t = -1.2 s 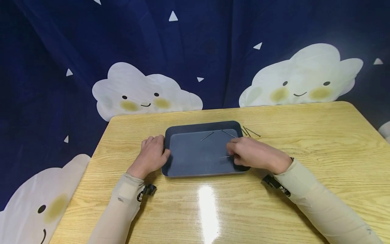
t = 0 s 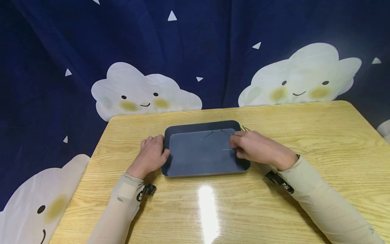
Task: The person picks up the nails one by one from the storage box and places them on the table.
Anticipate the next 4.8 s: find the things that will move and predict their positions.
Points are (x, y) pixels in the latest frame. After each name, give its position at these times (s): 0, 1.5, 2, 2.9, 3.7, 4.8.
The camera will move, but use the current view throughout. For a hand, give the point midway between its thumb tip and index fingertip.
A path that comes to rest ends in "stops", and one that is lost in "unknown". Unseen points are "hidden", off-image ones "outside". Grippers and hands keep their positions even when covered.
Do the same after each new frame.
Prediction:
thin metal nail: (229, 149) (232, 140) (234, 137) (237, 135) (240, 130) (247, 127)
right hand: (240, 150) (243, 142) (244, 139) (246, 136) (250, 132) (256, 130)

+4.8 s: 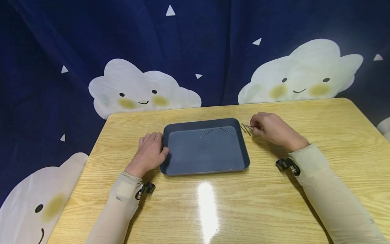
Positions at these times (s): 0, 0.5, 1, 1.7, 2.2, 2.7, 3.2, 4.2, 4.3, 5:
thin metal nail: (247, 125) (249, 125) (252, 125) (254, 126) stops

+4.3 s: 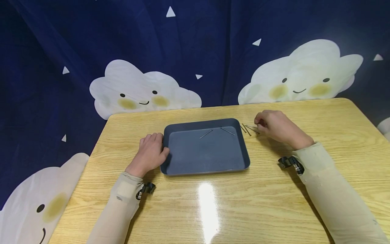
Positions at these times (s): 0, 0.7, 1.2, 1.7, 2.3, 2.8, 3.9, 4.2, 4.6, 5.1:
right hand: (259, 124) (256, 125) (253, 127) (247, 131) (241, 141) (235, 148) (221, 165) (221, 166) stops

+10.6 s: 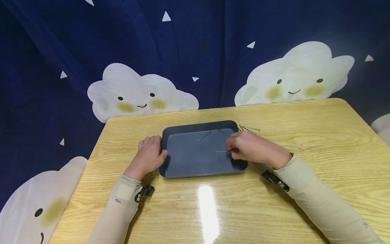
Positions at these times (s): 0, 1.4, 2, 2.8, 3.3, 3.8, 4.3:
thin metal nail: (223, 151) (233, 137) (237, 134) (242, 127) (246, 126) (248, 127) (250, 129)
right hand: (234, 151) (244, 139) (246, 136) (250, 130) (254, 130) (257, 133) (258, 134)

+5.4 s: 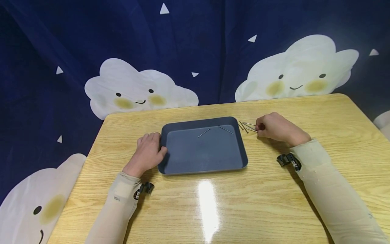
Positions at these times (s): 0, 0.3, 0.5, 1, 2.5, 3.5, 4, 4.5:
right hand: (259, 132) (260, 132) (260, 132) (259, 132) (255, 125) (243, 135) (242, 136) (239, 140)

